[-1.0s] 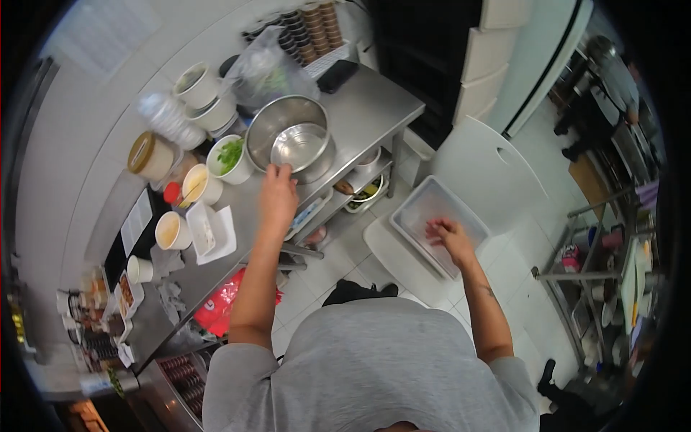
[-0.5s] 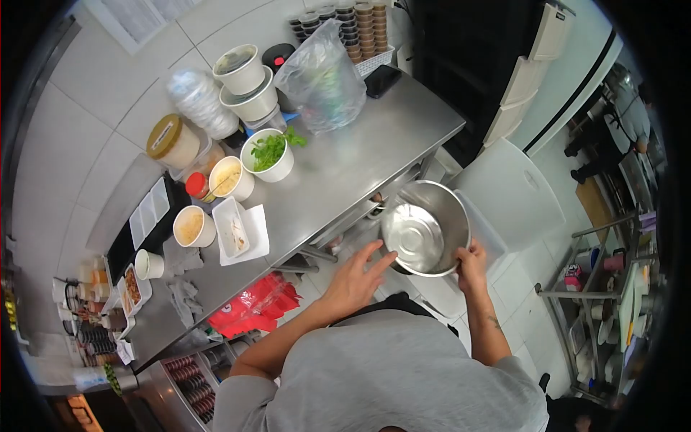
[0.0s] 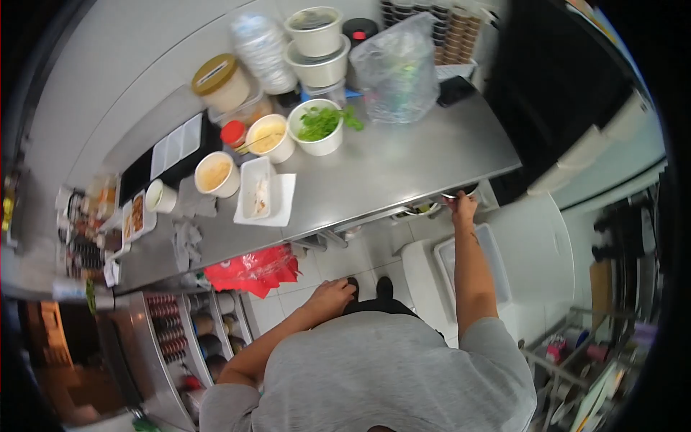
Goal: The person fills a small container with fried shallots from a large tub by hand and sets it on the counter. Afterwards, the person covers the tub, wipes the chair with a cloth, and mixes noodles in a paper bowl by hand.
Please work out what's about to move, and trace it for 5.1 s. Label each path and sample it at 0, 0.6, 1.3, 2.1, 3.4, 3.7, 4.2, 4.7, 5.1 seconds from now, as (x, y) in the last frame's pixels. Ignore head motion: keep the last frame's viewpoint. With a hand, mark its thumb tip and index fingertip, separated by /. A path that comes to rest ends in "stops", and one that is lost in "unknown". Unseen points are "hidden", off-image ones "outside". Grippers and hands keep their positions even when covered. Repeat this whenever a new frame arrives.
small white rectangular container: (258, 189) (256, 190) (329, 195) (372, 160) stops
paper tub of fried shallots: (216, 174) (216, 174) (216, 174) (253, 175) (410, 227) (401, 231) (388, 232) (381, 232) (332, 230)
left hand: (351, 301)/(352, 293) (242, 212)/(236, 210) (313, 222)/(305, 223) (256, 210)/(254, 206) (413, 217)/(418, 204) (397, 229)/(407, 216) (380, 240)/(392, 230) (365, 241)/(374, 231) (330, 249)/(336, 233)
right hand: (457, 191)/(460, 189) (407, 231)/(408, 233) (337, 208)/(340, 190) (396, 186)/(394, 174) (435, 241)/(438, 207) (429, 242)/(427, 209) (416, 241)/(414, 209) (407, 240)/(404, 209) (357, 233)/(352, 211)

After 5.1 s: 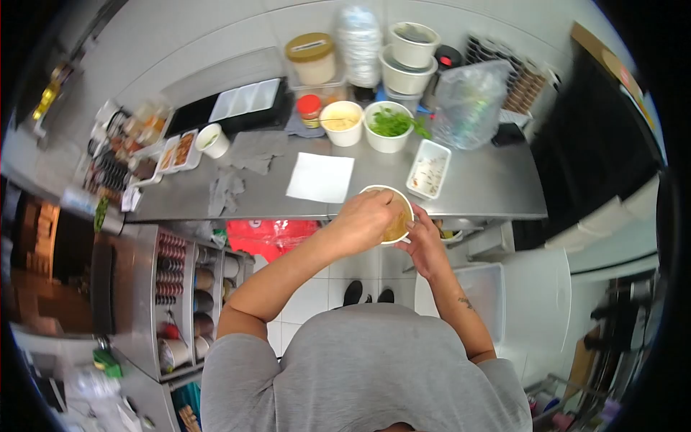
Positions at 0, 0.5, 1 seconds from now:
paper tub of fried shallots: (384, 215) (332, 205) (350, 157)
left hand: (386, 226)/(395, 214) (333, 221)/(334, 212) (269, 295)/(275, 283)
right hand: (409, 222)/(406, 204) (357, 204)/(352, 195) (361, 173)/(386, 159)

